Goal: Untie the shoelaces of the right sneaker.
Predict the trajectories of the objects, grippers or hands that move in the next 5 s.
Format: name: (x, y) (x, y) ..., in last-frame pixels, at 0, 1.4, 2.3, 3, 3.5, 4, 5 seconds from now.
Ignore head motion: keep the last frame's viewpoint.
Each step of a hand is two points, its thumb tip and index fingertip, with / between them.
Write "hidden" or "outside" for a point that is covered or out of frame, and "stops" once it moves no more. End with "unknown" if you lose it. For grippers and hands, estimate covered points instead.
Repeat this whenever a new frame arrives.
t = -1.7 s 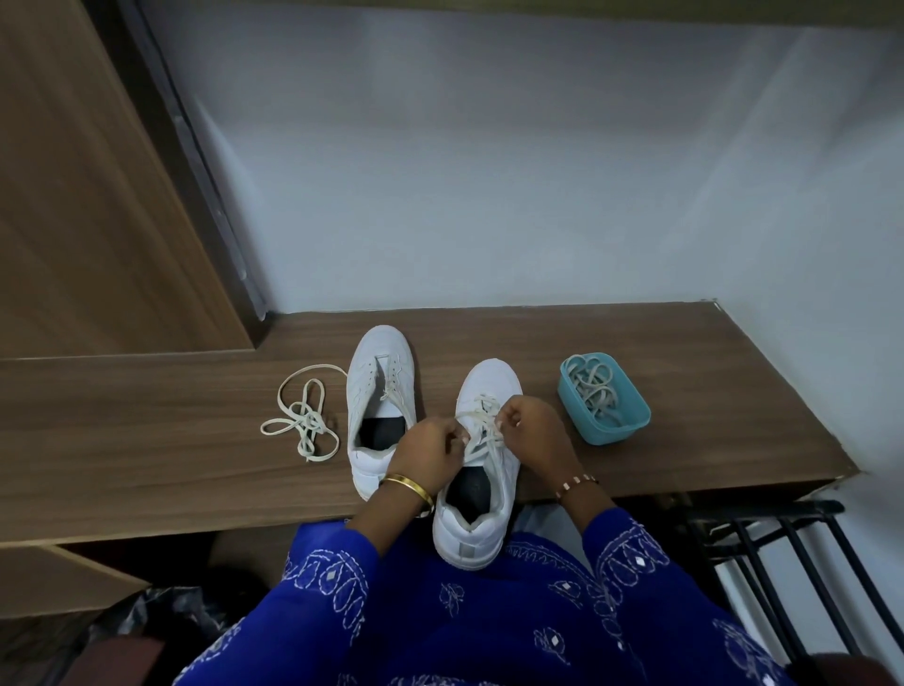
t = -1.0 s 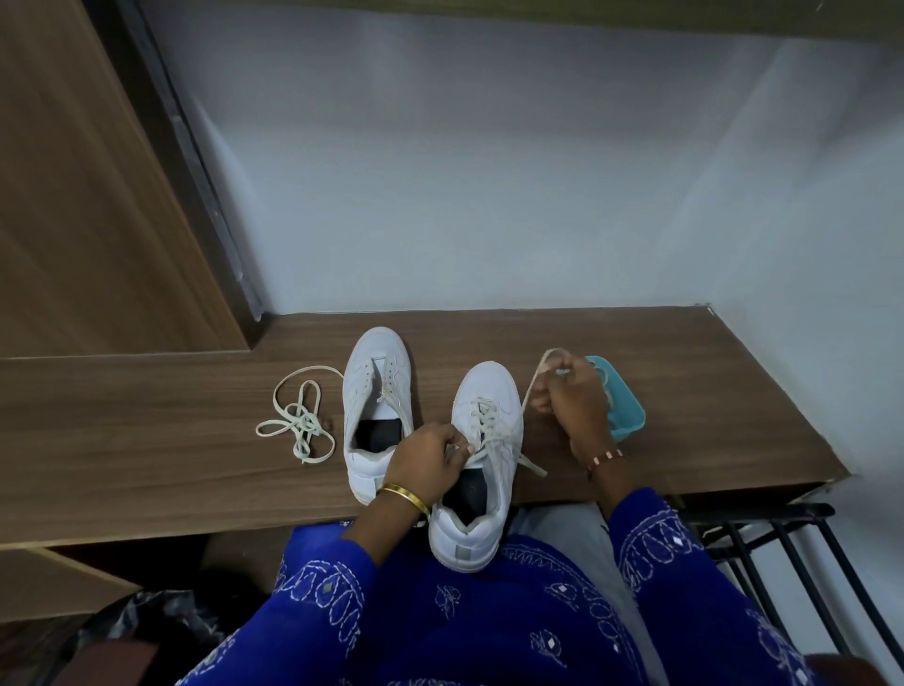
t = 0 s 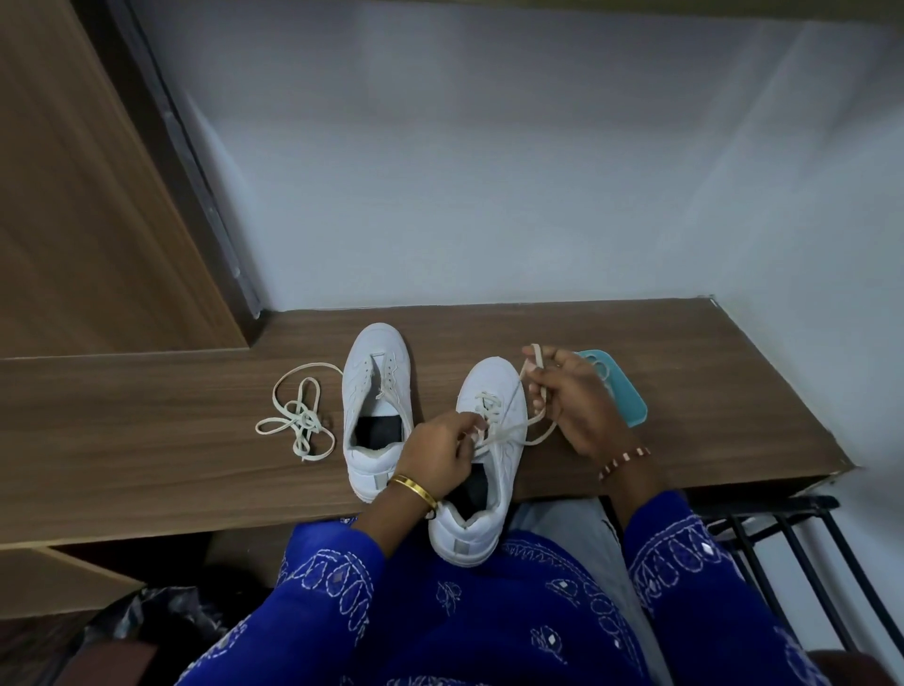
off-white shoelace: (508, 424) (480, 422) (477, 420) (476, 426) (478, 430) (488, 428) (479, 426)
left hand: (467, 435)/(483, 423) (450, 455)/(446, 476) (435, 381)/(428, 418) (442, 418)/(445, 421) (464, 435)/(457, 435) (466, 434)/(454, 430) (455, 432)/(451, 420)
right hand: (528, 368)/(520, 355) (480, 463)/(480, 459) (502, 427)/(509, 439) (484, 443)/(483, 426) (487, 434)/(488, 441) (496, 430)/(496, 433) (495, 454)/(502, 441)

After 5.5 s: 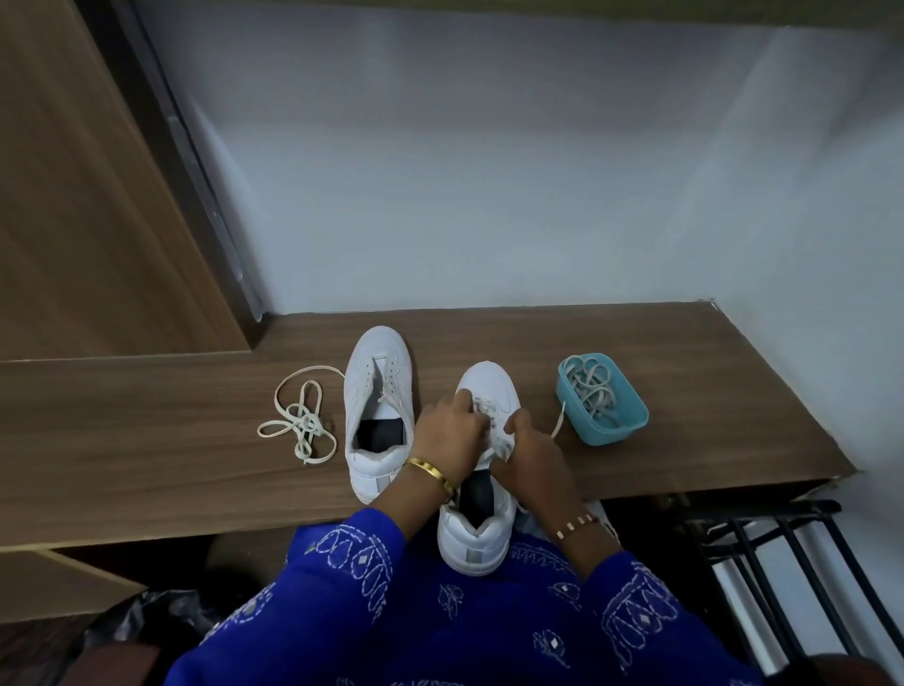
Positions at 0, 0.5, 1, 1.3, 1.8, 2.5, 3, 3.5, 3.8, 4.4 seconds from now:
off-white shoelace: (490, 429) (476, 422) (483, 422) (476, 420) (483, 421) (484, 422) (480, 423) (469, 430) (485, 423) (483, 424)
left hand: (477, 444)/(477, 432) (446, 413)/(450, 417) (475, 419)/(478, 411) (447, 396)/(458, 406) (479, 418)/(468, 413) (477, 423)/(471, 413) (463, 406)/(478, 413) (423, 384)/(419, 393) (480, 430)/(464, 427) (450, 433)/(433, 438)
right hand: (500, 455)/(505, 431) (498, 453)/(507, 428) (504, 445)/(507, 427) (519, 445)/(518, 430) (515, 445)/(511, 431) (512, 442)/(506, 416) (517, 445)/(509, 422) (517, 446)/(512, 424) (512, 445)/(511, 422) (520, 451)/(521, 435)

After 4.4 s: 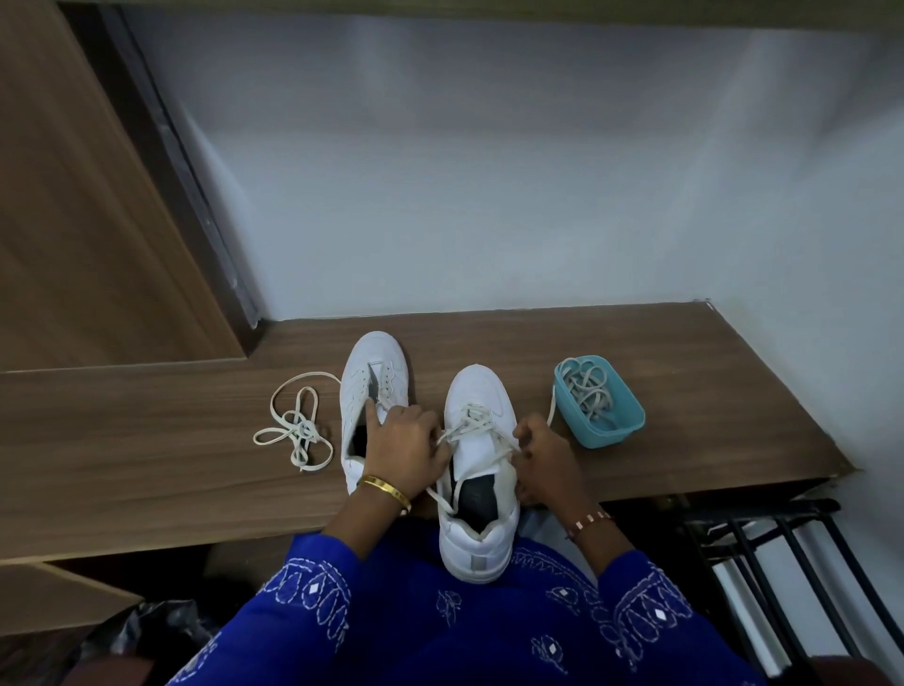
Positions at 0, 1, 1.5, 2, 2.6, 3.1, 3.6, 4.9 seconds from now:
left hand: (446, 438)/(429, 443) (452, 443)/(444, 449) (453, 447)/(445, 464) (465, 441)/(447, 443) (463, 442)/(447, 450) (465, 439)/(445, 456) (460, 437)/(442, 460) (433, 419)/(442, 423)
right hand: (516, 455)/(517, 439) (526, 423)/(507, 403) (484, 440)/(492, 442) (507, 421)/(497, 395) (486, 422)/(485, 406) (498, 419)/(492, 431) (490, 440)/(502, 446) (514, 470)/(527, 454)

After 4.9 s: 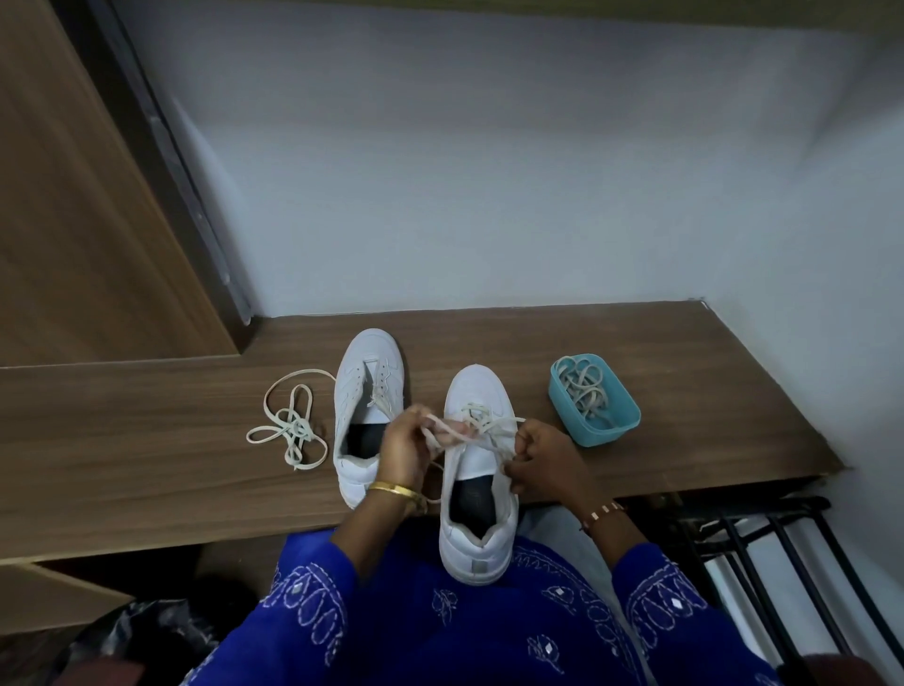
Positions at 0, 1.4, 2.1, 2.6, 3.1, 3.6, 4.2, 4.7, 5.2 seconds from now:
off-white shoelace: (473, 431) (484, 426) (463, 427) (503, 423) (475, 424) (469, 424) (495, 429) (483, 422) (480, 423)
left hand: (429, 418)/(438, 422) (467, 451)/(451, 453) (455, 449)/(453, 446) (450, 450)/(442, 465) (451, 452)/(445, 465) (452, 450)/(444, 466) (448, 453)/(441, 465) (439, 450)/(437, 465) (465, 424)/(463, 420)
right hand: (510, 469)/(523, 454) (519, 462)/(515, 448) (485, 462)/(484, 442) (577, 378)/(579, 376) (500, 406)/(504, 426) (491, 442)/(486, 419) (540, 382)/(556, 380) (519, 445)/(513, 439) (505, 421)/(506, 425)

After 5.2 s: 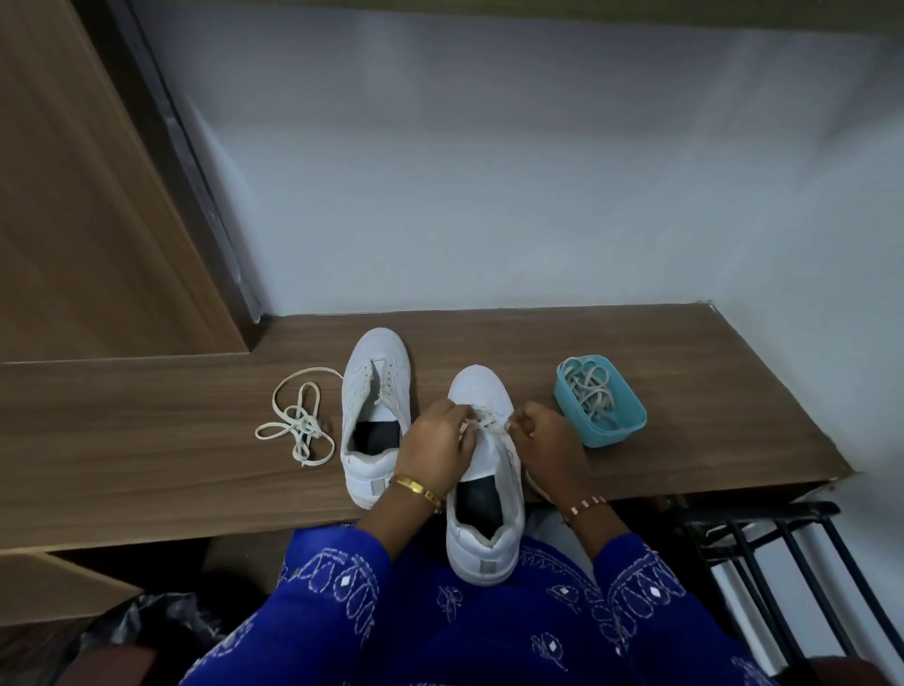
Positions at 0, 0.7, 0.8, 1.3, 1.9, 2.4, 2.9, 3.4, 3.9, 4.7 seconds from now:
off-white shoelace: (486, 421) (489, 422) (488, 420) (474, 420) (486, 417) (489, 424) (479, 425) (485, 420) (508, 421) (477, 425)
left hand: (471, 423)/(469, 419) (462, 418)/(464, 422) (460, 420)/(463, 427) (451, 425)/(460, 430) (467, 420)/(463, 422) (433, 420)/(437, 427) (474, 425)/(466, 427) (470, 429)/(468, 430) (468, 429)/(466, 441) (462, 409)/(444, 410)
right hand: (510, 420)/(512, 425) (513, 418)/(505, 419) (519, 418)/(512, 418) (491, 415)/(487, 419) (510, 410)/(501, 395) (545, 402)/(538, 410) (489, 416)/(483, 413) (492, 393)/(492, 401) (552, 384)/(547, 367) (490, 429)/(488, 434)

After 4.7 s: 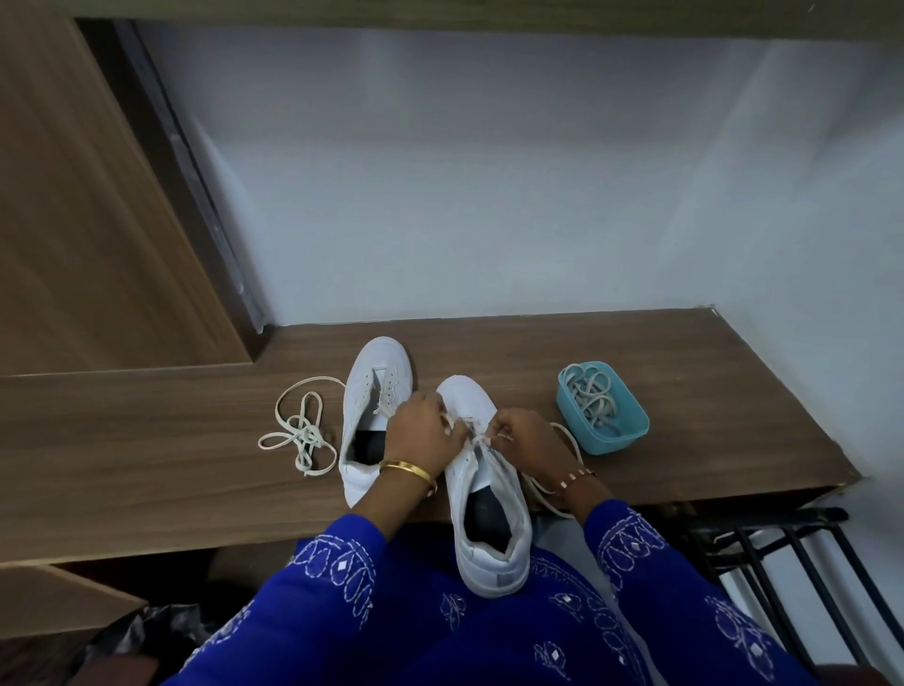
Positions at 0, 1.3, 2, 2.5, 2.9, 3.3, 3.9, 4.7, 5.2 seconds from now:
off-white shoelace: (479, 433) (476, 437) (486, 428) (495, 436) (486, 420) (461, 427) (489, 425) (476, 425) (477, 420)
left hand: (463, 418)/(445, 419) (456, 444)/(456, 441) (450, 441)/(443, 437) (438, 438)/(436, 441) (441, 411)/(450, 426) (367, 372)/(377, 373) (467, 428)/(459, 429) (427, 402)/(419, 400) (422, 399)/(425, 408)
right hand: (492, 436)/(490, 442) (494, 432)/(490, 439) (524, 404)/(508, 389) (550, 386)/(540, 393) (488, 445)/(507, 460) (497, 449)/(518, 464) (504, 450)/(519, 466) (509, 451)/(522, 465) (514, 451)/(523, 466)

